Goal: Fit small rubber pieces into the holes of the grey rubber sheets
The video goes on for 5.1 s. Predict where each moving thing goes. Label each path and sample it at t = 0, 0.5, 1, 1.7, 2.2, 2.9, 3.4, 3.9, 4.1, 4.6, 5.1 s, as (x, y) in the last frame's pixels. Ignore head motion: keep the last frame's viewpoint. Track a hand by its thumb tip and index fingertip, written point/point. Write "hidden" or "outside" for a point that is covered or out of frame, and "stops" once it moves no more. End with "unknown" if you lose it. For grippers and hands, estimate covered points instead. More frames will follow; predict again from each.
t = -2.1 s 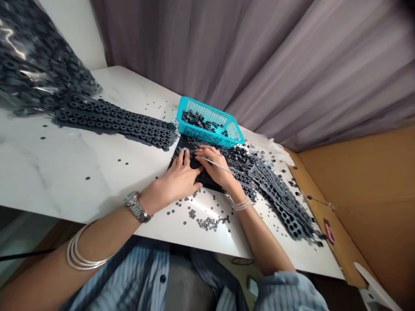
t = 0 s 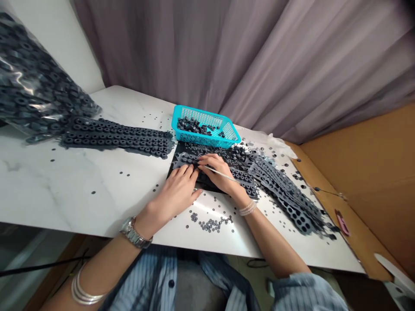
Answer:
white pen-shaped pick tool: (219, 173) (219, 175) (212, 181) (215, 172) (211, 174) (229, 160) (214, 172) (210, 177) (207, 182) (238, 154) (214, 160)
right hand: (201, 166)/(199, 164) (199, 167)/(196, 166) (201, 160)/(198, 161) (196, 165)/(193, 166) (193, 165)/(190, 164) (215, 148)/(213, 149) (196, 167)/(192, 166) (194, 167)/(189, 166) (193, 169)/(188, 170) (221, 146)/(220, 149) (193, 156)/(191, 157)

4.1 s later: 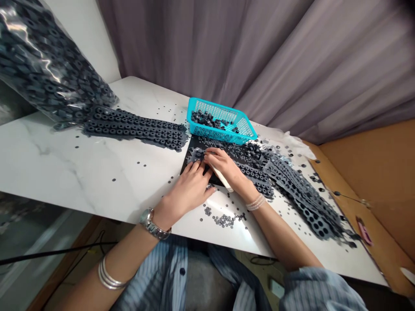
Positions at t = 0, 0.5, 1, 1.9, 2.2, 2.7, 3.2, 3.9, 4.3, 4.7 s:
white pen-shaped pick tool: (221, 177) (254, 150) (229, 155) (219, 162) (233, 156) (224, 164) (219, 171) (298, 157) (290, 159) (285, 183)
grey perforated rubber sheet: (229, 172) (224, 169) (229, 171) (229, 171) (224, 169) (230, 171) (230, 171) (229, 168) (213, 157) (211, 157)
left hand: (215, 186)/(213, 171) (215, 186)/(213, 169) (215, 185)/(212, 169) (215, 186)/(211, 171) (215, 185)/(213, 169) (216, 187)/(212, 171) (216, 186)/(212, 172) (198, 167)/(211, 165) (190, 144)/(201, 144) (232, 199)/(229, 175)
right hand: (208, 163)/(202, 164) (237, 142)/(235, 145) (207, 150)/(205, 151) (206, 150)/(204, 151) (216, 147)/(214, 149) (205, 159)/(202, 161) (205, 152)/(201, 154) (281, 143)/(277, 149) (274, 147)/(270, 153) (266, 168)/(260, 168)

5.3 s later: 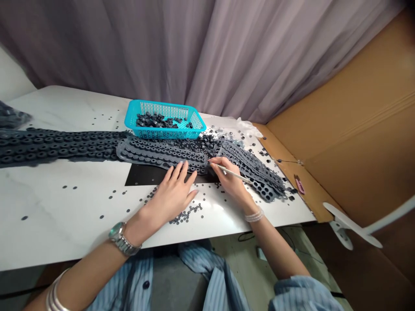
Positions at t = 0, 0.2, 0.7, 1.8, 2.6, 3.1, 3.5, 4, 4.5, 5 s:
white pen-shaped pick tool: (232, 174) (219, 173) (210, 177) (215, 181) (221, 163) (208, 180) (202, 189) (214, 163) (206, 175) (215, 157)
left hand: (195, 189)/(195, 171) (188, 186)/(188, 169) (189, 189)/(189, 173) (191, 191)/(190, 176) (190, 190)/(192, 177) (190, 190)/(190, 178) (190, 191)/(190, 178) (191, 191)/(193, 177) stops
right hand: (212, 164)/(209, 163) (199, 165)/(197, 165) (192, 169)/(190, 169) (192, 174)/(191, 174) (207, 155)/(206, 154) (187, 172)/(184, 172) (186, 173)/(182, 174) (199, 155)/(197, 155) (187, 166)/(186, 167) (205, 148)/(203, 148)

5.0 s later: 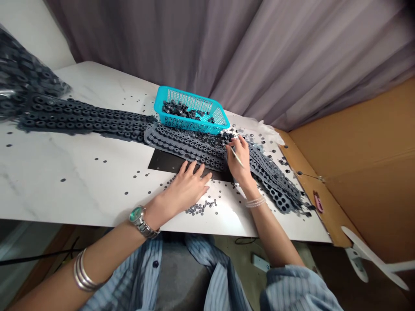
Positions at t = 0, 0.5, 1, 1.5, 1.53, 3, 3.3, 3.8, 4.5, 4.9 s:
white pen-shaped pick tool: (236, 156) (228, 163) (220, 167) (234, 153) (235, 155) (234, 167) (226, 169) (218, 184) (244, 157) (225, 163)
left hand: (209, 185)/(212, 173) (204, 174)/(204, 168) (204, 176)/(205, 168) (204, 178)/(206, 168) (204, 178)/(207, 168) (205, 179)/(207, 168) (205, 179)/(208, 168) (204, 178)/(208, 167) (205, 179)/(208, 170) (202, 175)/(204, 165)
right hand: (228, 145)/(225, 146) (207, 153)/(204, 154) (205, 155)/(202, 156) (224, 144)/(222, 146) (223, 145)/(222, 148) (215, 156)/(213, 157) (206, 162)/(204, 163) (204, 165)/(201, 165) (231, 146)/(229, 146) (203, 157)/(201, 158)

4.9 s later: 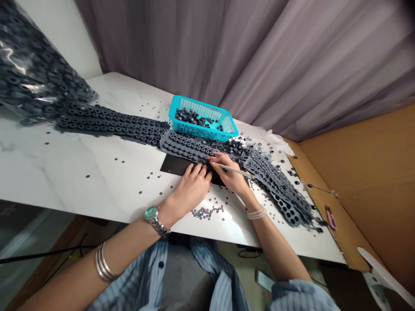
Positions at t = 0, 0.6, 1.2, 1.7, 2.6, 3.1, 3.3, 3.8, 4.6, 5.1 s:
white pen-shaped pick tool: (233, 170) (226, 178) (244, 164) (230, 168) (238, 156) (228, 163) (228, 165) (229, 163) (225, 168) (248, 159)
left hand: (210, 181)/(212, 171) (210, 181)/(211, 173) (210, 182)/(212, 173) (210, 182)/(213, 172) (208, 183)/(215, 175) (207, 180)/(212, 172) (207, 180)/(212, 172) (206, 180)/(211, 174) (205, 180)/(212, 173) (209, 166)/(212, 169)
right hand: (212, 163)/(210, 164) (210, 166)/(207, 166) (230, 154)/(229, 155) (211, 161)/(209, 162) (220, 151)/(219, 152) (208, 159)/(206, 159) (208, 160)/(206, 160) (210, 155)/(208, 156) (211, 152)/(208, 153) (225, 148)/(224, 154)

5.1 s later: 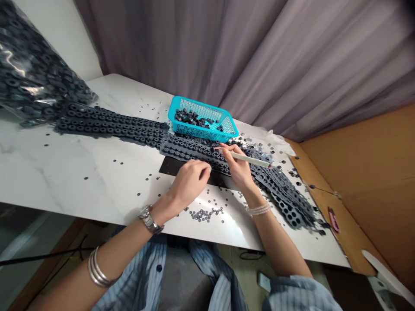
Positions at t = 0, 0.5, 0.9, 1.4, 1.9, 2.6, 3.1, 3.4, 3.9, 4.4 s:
white pen-shaped pick tool: (248, 160) (232, 184) (231, 184) (257, 160) (262, 164) (243, 175) (250, 164) (247, 120) (238, 192) (242, 166)
small black rubber ring: hidden (201, 158) (202, 155) (203, 153) (199, 154) (196, 157) (210, 152) hidden hidden hidden
left hand: (209, 167)/(212, 170) (205, 155)/(207, 155) (204, 155)/(207, 154) (205, 154)/(209, 149) (203, 156)/(208, 148) (203, 158)/(209, 149) (200, 156)/(198, 141) (202, 155)/(199, 162) (198, 168)/(197, 171) (198, 175)/(202, 163)
right hand: (224, 149)/(224, 155) (208, 163)/(205, 163) (211, 161)/(206, 161) (249, 147)/(245, 146) (246, 146)/(244, 147) (212, 164)/(208, 164) (224, 149)/(221, 151) (232, 111)/(232, 118) (230, 174)/(230, 179) (222, 156)/(220, 159)

